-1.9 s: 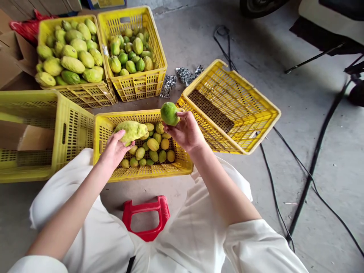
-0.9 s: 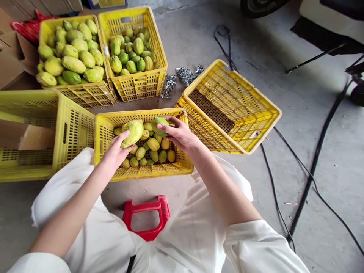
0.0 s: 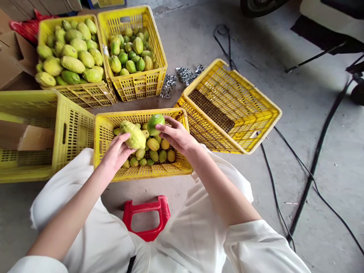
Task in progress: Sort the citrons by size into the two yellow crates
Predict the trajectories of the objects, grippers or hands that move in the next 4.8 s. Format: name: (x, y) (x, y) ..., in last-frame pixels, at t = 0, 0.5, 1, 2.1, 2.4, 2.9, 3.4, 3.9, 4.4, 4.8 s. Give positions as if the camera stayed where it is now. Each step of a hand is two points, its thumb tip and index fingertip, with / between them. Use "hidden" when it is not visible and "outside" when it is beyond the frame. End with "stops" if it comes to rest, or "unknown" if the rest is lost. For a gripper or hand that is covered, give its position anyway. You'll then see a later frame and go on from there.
glossy green citron: (156, 124) (151, 126) (152, 126) (161, 118) (159, 120) (152, 132) (150, 132) (152, 130) (159, 123) (157, 124)
right hand: (153, 129)/(158, 119) (152, 129)/(154, 123) (152, 129)/(157, 122) (160, 120)/(165, 113) (158, 121)/(162, 116) (150, 136)/(152, 127) (149, 133)/(154, 127) (151, 129)/(156, 123) (155, 122)/(163, 118) (153, 124)/(159, 118)

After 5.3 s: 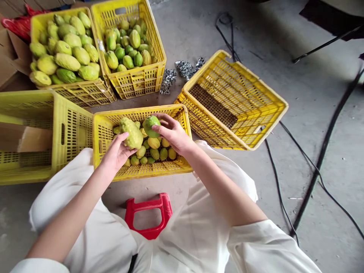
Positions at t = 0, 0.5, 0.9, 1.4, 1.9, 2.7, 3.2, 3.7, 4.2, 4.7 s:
glossy green citron: (152, 126) (159, 119) (159, 119) (150, 125) (148, 125) (157, 120) (154, 123) (152, 126) (150, 123) (154, 122)
left hand: (130, 132)/(128, 131) (130, 132)/(129, 131) (133, 133)/(127, 132) (135, 135)/(132, 131) (133, 135)/(131, 133) (138, 136)/(130, 132) (131, 133)/(126, 127) (130, 132)/(128, 129) (131, 131)/(129, 130) (132, 134)/(130, 125)
right hand: (147, 127)/(152, 118) (152, 119)/(161, 113) (151, 125)/(163, 113) (146, 130)/(155, 119) (147, 128)/(144, 116) (152, 121)/(160, 111) (149, 127)/(160, 116) (149, 128)/(154, 116) (147, 127)/(151, 117) (149, 126)/(158, 116)

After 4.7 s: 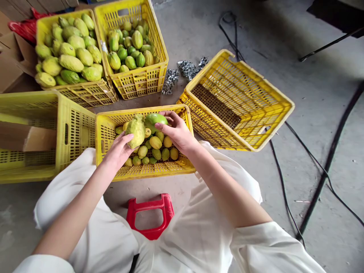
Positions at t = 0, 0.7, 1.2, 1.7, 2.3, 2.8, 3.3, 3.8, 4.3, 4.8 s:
left hand: (134, 134)/(132, 125) (134, 133)/(127, 127) (134, 132)/(129, 133) (134, 129)/(132, 131) (140, 138)/(136, 132) (139, 136)/(131, 132) stops
right hand: (151, 126)/(160, 116) (154, 124)/(159, 112) (147, 132)/(151, 119) (146, 134)/(152, 120) (153, 124)/(157, 115) (152, 122)/(155, 114) (151, 119)/(157, 116) (148, 131)/(151, 117) (147, 133)/(154, 118) (149, 127)/(156, 118)

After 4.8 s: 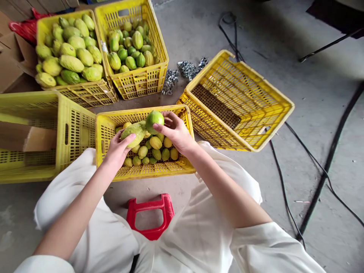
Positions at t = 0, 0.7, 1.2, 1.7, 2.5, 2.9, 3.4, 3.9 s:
bumpy yellow citron: (134, 134) (126, 131) (133, 134) (136, 135) (131, 132) (130, 128) (127, 138) (113, 143)
glossy green citron: (155, 122) (149, 136) (154, 127) (154, 125) (158, 124) (154, 131) (156, 135) (131, 65)
left hand: (137, 133)/(130, 130) (133, 131)/(120, 129) (140, 136)/(128, 129) (144, 141)/(129, 131) (140, 138)/(119, 127) (133, 131)/(124, 129) (127, 136)/(125, 139) (112, 140)/(110, 142)
right hand: (149, 127)/(156, 118) (145, 142)/(144, 130) (148, 133)/(154, 117) (149, 131)/(152, 116) (151, 133)/(157, 118) (148, 141)/(156, 124) (152, 131)/(158, 134) (129, 55)/(134, 64)

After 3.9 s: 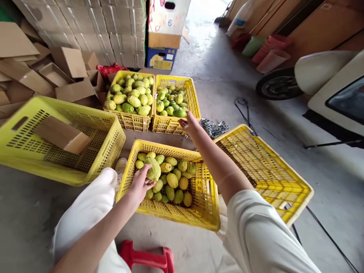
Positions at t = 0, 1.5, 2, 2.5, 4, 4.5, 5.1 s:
bumpy yellow citron: (152, 169) (119, 89) (123, 87) (126, 86) stops
left hand: (151, 166)/(149, 167) (122, 96)/(115, 92) unknown

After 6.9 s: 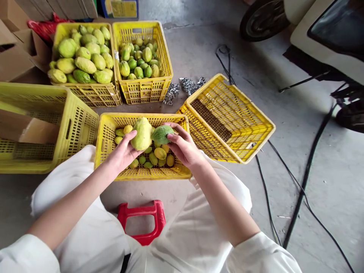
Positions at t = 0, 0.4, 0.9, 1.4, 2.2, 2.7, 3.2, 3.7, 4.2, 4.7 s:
rough dark green citron: (163, 135) (164, 130) (164, 131) (163, 132) (166, 131) (167, 128) (162, 132) (160, 132) (162, 131) (164, 128)
left hand: (137, 130)/(139, 128) (140, 133)/(141, 130) (137, 129)/(136, 129) (139, 133)/(136, 130) (141, 130)/(136, 129) (144, 134)/(137, 130) (143, 133)/(138, 128) (147, 137)/(144, 131) (151, 142)/(138, 129) (146, 138)/(137, 126)

